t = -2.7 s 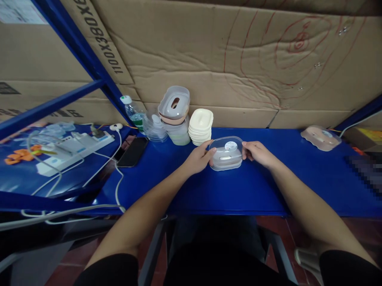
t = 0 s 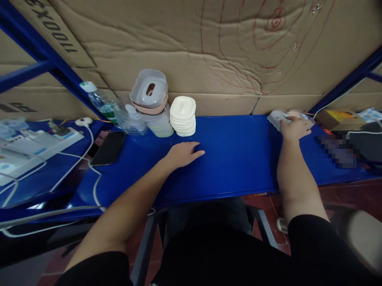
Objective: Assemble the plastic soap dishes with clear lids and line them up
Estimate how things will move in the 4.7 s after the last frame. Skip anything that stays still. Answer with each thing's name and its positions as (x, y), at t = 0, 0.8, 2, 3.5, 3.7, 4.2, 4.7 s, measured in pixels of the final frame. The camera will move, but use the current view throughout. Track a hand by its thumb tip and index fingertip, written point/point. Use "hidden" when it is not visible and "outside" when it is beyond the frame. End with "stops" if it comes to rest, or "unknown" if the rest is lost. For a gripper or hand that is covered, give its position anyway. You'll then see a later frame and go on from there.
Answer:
cream soap dish base: (183, 107) (182, 107) (203, 148) stops
gray slotted soap tray: (149, 89) (149, 89) (149, 89) (162, 82) (208, 118) (210, 126) (209, 133)
left hand: (204, 151)/(199, 144) (182, 125)/(180, 116) (185, 133)/(183, 133) (164, 117)/(164, 115) (191, 132)/(190, 134) (189, 127)/(190, 133) (195, 132)/(194, 128)
right hand: (281, 121)/(287, 117) (242, 123)/(247, 116) (221, 148)/(220, 137) (222, 138)/(220, 130) (225, 132)/(227, 111) (226, 130)/(226, 115) (222, 128)/(219, 122)

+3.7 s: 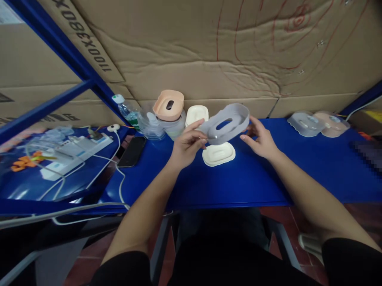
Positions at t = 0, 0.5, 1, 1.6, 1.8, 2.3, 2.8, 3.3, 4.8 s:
gray slotted soap tray: (224, 125) (225, 132) (223, 139) (219, 152) stops
clear plastic lid: (152, 123) (152, 123) (152, 123) (152, 123) (152, 123) (152, 123) (149, 121) (122, 97) (219, 150)
left hand: (206, 139)/(205, 140) (204, 134)/(205, 139) (209, 138)/(208, 134) (208, 150)/(205, 156) (208, 147)/(204, 146) (157, 127)/(147, 115) (157, 126)/(152, 120) (138, 116)/(128, 113) (211, 144)/(209, 152)
right hand: (240, 138)/(243, 117) (242, 137)/(241, 120) (238, 133)/(234, 127) (230, 146)/(226, 145) (230, 147)/(227, 142) (230, 148)/(227, 145) (230, 148)/(227, 146) (230, 149)/(228, 145) (228, 145)/(240, 157)

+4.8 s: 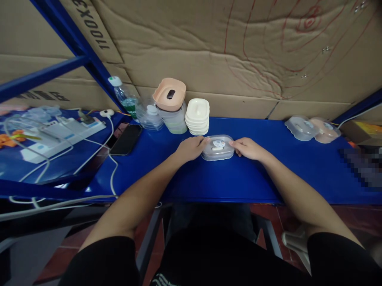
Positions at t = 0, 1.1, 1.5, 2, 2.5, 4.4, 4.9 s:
gray slotted soap tray: (217, 150) (235, 136) (281, 127) (284, 129) stops
clear plastic lid: (217, 145) (236, 132) (282, 122) (285, 125) stops
cream soap dish base: (198, 109) (198, 109) (198, 109) (198, 110) (201, 107) (218, 151) (218, 151)
pink slotted soap tray: (170, 94) (170, 94) (170, 94) (170, 94) (170, 94) hidden (227, 137)
left hand: (209, 139)/(206, 147) (211, 142)/(208, 145) (210, 147)/(207, 143) (204, 135)/(201, 120) (197, 130)/(196, 124) unknown
right hand: (227, 141)/(237, 154) (241, 141)/(240, 129) (269, 129)/(276, 123) (247, 136)/(249, 127) (239, 140)/(239, 131) (234, 143)/(233, 128) (238, 132)/(238, 144)

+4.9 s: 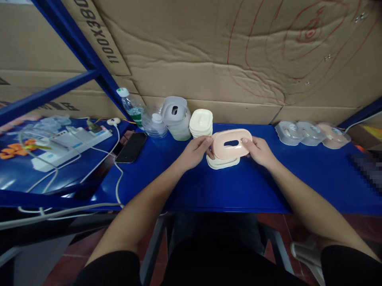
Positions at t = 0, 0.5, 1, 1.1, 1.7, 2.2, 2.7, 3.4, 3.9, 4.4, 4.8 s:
pink slotted soap tray: (232, 144) (224, 155) stops
clear plastic lid: (155, 122) (155, 122) (155, 122) (155, 122) (155, 122) (155, 122) (154, 121) (135, 100) (229, 141) (226, 148) (226, 153)
left hand: (215, 139)/(216, 145) (213, 152)/(209, 155) (213, 148)/(208, 156) (213, 147)/(208, 156) (212, 146)/(207, 155) (215, 149)/(205, 158) (155, 119)/(150, 112) (151, 112)/(140, 112) (205, 133)/(208, 148) (212, 143)/(208, 156) (213, 148)/(208, 159)
right hand: (242, 139)/(243, 150) (231, 151)/(244, 161) (233, 145)/(244, 159) (233, 145)/(244, 159) (233, 144)/(247, 156) (231, 146)/(246, 157) (234, 151)/(246, 160) (234, 151)/(246, 159) (242, 145)/(240, 134) (238, 144)/(246, 156) (237, 148)/(247, 160)

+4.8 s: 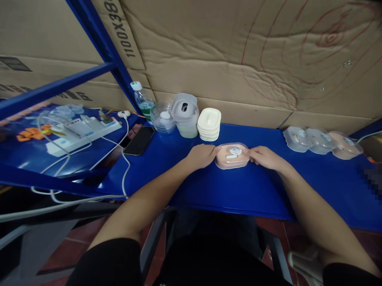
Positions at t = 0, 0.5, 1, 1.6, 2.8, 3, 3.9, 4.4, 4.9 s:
pink slotted soap tray: (232, 157) (232, 154) (270, 136) (275, 135) stops
clear plastic lid: (232, 153) (232, 150) (271, 131) (276, 131) stops
cream soap dish base: (209, 118) (209, 118) (209, 118) (209, 118) (227, 162) (225, 162) (229, 162) (229, 162) hidden
gray slotted soap tray: (184, 106) (184, 106) (184, 106) (184, 106) (184, 106) (184, 106) (209, 103) (231, 148) (227, 159)
left hand: (219, 148)/(213, 158) (221, 146)/(212, 157) (223, 151)/(214, 156) (222, 153)/(216, 153) (221, 164)/(216, 155) (218, 151)/(212, 150) (193, 121)/(191, 123) (217, 138)/(218, 139) (217, 148)/(214, 153)
right hand: (243, 149)/(252, 162) (241, 155)/(238, 143) (262, 142)/(271, 132) (274, 139)/(277, 134) (253, 143)/(252, 140) (241, 157)/(240, 148) (241, 154)/(240, 138) (242, 148)/(249, 157) (235, 160)/(249, 169)

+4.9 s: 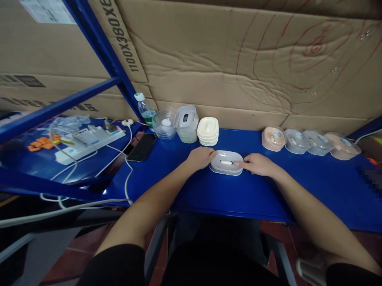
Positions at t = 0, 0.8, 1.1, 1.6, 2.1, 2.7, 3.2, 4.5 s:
gray slotted soap tray: (226, 162) (226, 163) (226, 163) (226, 163) (226, 163) (226, 163) (227, 161) (252, 138)
clear plastic lid: (165, 123) (164, 122) (160, 113) (229, 139) (227, 154) (227, 159) (227, 155) (252, 134)
left hand: (216, 152)/(214, 157) (168, 131)/(163, 128) (163, 121)/(158, 122) (201, 131)/(204, 143) (220, 151)/(216, 145) (222, 158)/(214, 160) (221, 156)/(215, 158) (217, 153)/(215, 141)
right hand: (233, 163)/(248, 172) (236, 163)/(249, 169) (236, 163)/(249, 169) (247, 150)/(246, 138) (238, 154)/(246, 165) (238, 159)/(245, 167) (240, 154)/(241, 152) (248, 145)/(250, 136)

